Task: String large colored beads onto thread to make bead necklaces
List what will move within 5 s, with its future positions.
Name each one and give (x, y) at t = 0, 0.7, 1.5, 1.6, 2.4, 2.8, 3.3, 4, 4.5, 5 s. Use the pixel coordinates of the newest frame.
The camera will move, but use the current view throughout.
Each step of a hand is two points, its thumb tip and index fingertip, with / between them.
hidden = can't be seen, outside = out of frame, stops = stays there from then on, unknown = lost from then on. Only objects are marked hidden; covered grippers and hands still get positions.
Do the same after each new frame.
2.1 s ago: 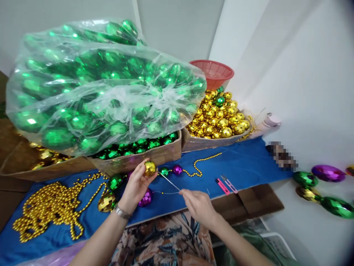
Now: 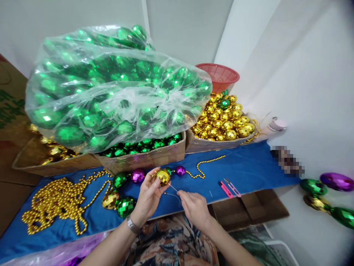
large gold faceted bead: (163, 177) (177, 185) (165, 190) (160, 192) (170, 184) (171, 189) (170, 188) (171, 199) stops
large green faceted bead: hidden hidden hidden hidden hidden hidden hidden hidden (147, 165) (154, 171)
long metal needle: (173, 188) (173, 175) (159, 183) (152, 185) (165, 173) (166, 184) (170, 179) (166, 176) (165, 183) (166, 183)
small gold spacer bead: hidden hidden (121, 173) (132, 176) (160, 185) (164, 182) hidden hidden hidden hidden
left hand: (160, 178)/(158, 168) (120, 179)/(121, 178) (118, 175)/(120, 172) (130, 178)/(133, 174) (159, 185)/(159, 184) (164, 184)/(165, 178) (165, 182)/(170, 181) (152, 145)/(149, 136) (143, 164)/(145, 161) (157, 176)/(149, 163)
right hand: (184, 197)/(178, 195) (187, 195)/(184, 196) (176, 199)/(173, 203) (174, 200)/(170, 203) (177, 193)/(176, 197) (179, 194)/(178, 198) (175, 187)/(169, 180) (177, 186)/(171, 182) (177, 194)/(170, 192) (175, 191)/(169, 191)

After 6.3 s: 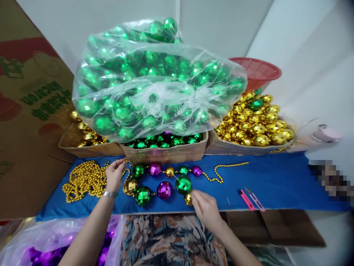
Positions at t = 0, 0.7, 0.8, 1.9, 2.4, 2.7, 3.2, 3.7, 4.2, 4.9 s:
large green faceted bead: (184, 185) (182, 188) (182, 189) (208, 194) (209, 196) (214, 192) (204, 192) stops
long metal needle: (177, 178) (170, 180) (170, 180) (202, 176) (203, 166) (230, 165) (287, 163) (297, 163) (253, 166) (196, 176)
small gold spacer bead: (126, 160) (166, 174) (166, 174) hidden hidden (232, 195) (232, 195) (232, 195) (232, 195) hidden
left hand: (127, 161)/(128, 160) (161, 172)/(162, 172) (161, 172)/(162, 172) (200, 180)/(200, 179) (208, 201)/(210, 184) (203, 197)/(209, 182) (185, 185)/(192, 180) (189, 189)/(192, 180) (173, 135)/(173, 136) (178, 148)/(175, 139)
right hand: (194, 196)/(189, 198) (191, 197)/(188, 200) (191, 197)/(188, 201) (208, 186)/(203, 179) (210, 186)/(203, 186) (229, 185)/(221, 185) (271, 180)/(261, 178) (279, 180)/(268, 177) (245, 186)/(236, 182) (210, 194)/(202, 192)

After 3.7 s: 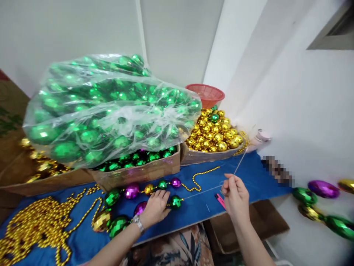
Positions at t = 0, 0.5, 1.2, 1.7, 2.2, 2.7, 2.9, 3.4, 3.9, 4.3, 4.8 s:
large gold faceted bead: (165, 215) (165, 215) (165, 215) (165, 215) (165, 215) (165, 215) (165, 215) (165, 215) (165, 215) (165, 215) (171, 209)
large green faceted bead: (175, 202) (175, 202) (175, 202) (175, 202) (175, 202) (175, 202) (175, 202) (175, 202) (175, 202) (175, 202) (183, 200)
large purple faceted bead: hidden hidden (147, 164) (152, 180) (151, 179) (159, 187) (161, 188) (181, 189) (192, 194) (182, 193) (185, 190)
long metal needle: (240, 162) (214, 170) (170, 190) (165, 200) (167, 199) (171, 200) (171, 200) (174, 176) (215, 175) (246, 173) hidden
left hand: (169, 206)/(171, 194) (147, 152)/(148, 153) (149, 164)/(147, 155) (149, 176)/(150, 175) (149, 177)/(148, 175) (163, 191)/(155, 178) (166, 194)/(157, 180) (179, 182)/(182, 182) (197, 188)/(197, 193) (191, 192)/(188, 195) (186, 179)/(186, 183)
right hand: (232, 178)/(226, 177) (210, 189)/(205, 187) (183, 205)/(176, 204) (179, 214)/(172, 215) (180, 213)/(174, 213) (180, 210)/(173, 210) (179, 210)/(174, 210) (185, 198)/(182, 194) (197, 183)/(195, 183) (243, 168)/(241, 174) unknown

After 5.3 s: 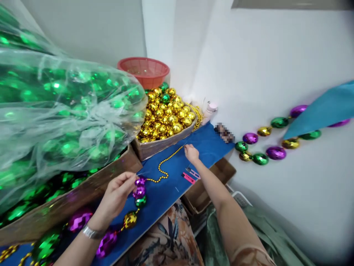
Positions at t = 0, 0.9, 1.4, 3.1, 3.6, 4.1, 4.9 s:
large gold faceted bead: (130, 219) (129, 224) (124, 231) hidden (122, 240) (121, 240) hidden
large green faceted bead: (141, 200) (133, 209) (118, 225) hidden (118, 254) (115, 253) hidden
large purple faceted bead: (139, 191) (130, 199) (120, 211) hidden (118, 235) (115, 236) (115, 228)
multicolored bead necklace with gold chain: (97, 227) (92, 231) (90, 235) (97, 233) (92, 239) (92, 238) (92, 235)
left hand: (136, 177)/(136, 179) (131, 175)/(132, 178) (133, 189)/(136, 190) unknown
right hand: (186, 148)/(185, 147) (168, 155)/(160, 150) (127, 186)/(125, 186) (70, 214)/(74, 214) (127, 206)/(124, 199) (130, 210)/(129, 203) (134, 211)/(135, 210)

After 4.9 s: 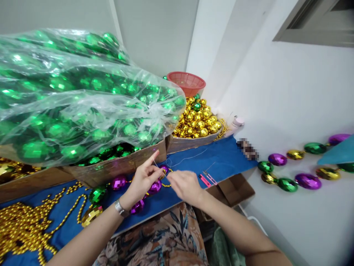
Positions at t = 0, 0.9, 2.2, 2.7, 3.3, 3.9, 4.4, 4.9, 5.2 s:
large gold faceted bead: hidden hidden hidden (151, 181) (160, 172) hidden hidden hidden hidden
large green faceted bead: hidden (156, 185) (150, 180) (149, 170) (157, 165) hidden hidden hidden hidden
large purple faceted bead: (155, 185) (157, 178) (154, 173) (147, 157) (149, 159) (159, 158) (163, 159) (161, 157) (158, 157)
multicolored bead necklace with gold chain: (127, 195) (127, 195) (126, 194) (127, 197) (132, 197) (144, 191) stops
left hand: (163, 171)/(157, 151) (160, 174)/(163, 171) (151, 163)/(153, 169) (135, 134)/(131, 144) (130, 146)/(127, 155) (146, 145)/(144, 151) (149, 149)/(148, 156) (150, 152)/(148, 158) (148, 154)/(145, 160)
right hand: (169, 179)/(168, 181) (167, 174)/(168, 179) (169, 168)/(166, 165) (162, 146)/(172, 147) (157, 159)/(167, 158) (167, 166)/(168, 169) (160, 175)/(165, 170) (168, 164)/(172, 170) (165, 169)/(161, 164)

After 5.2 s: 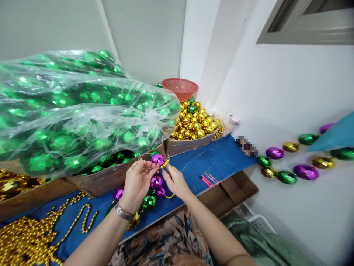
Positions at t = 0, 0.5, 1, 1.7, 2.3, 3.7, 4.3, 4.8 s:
large purple faceted bead: (157, 160) (159, 169) (159, 171) (160, 174) (158, 178) (152, 176) (151, 176) (157, 177)
left hand: (146, 158)/(144, 164) (160, 164)/(158, 169) (163, 169)/(160, 176) (161, 176)/(161, 181) (157, 181)/(157, 186) (148, 183)/(152, 185) (151, 179)/(155, 177) (138, 178)/(142, 183)
right hand: (164, 171)/(161, 167) (168, 167)/(162, 159) (165, 172)/(160, 163) (167, 174)/(164, 174) (168, 168)/(168, 176) (157, 171)/(157, 176) (156, 183)/(156, 189) (163, 173)/(165, 178)

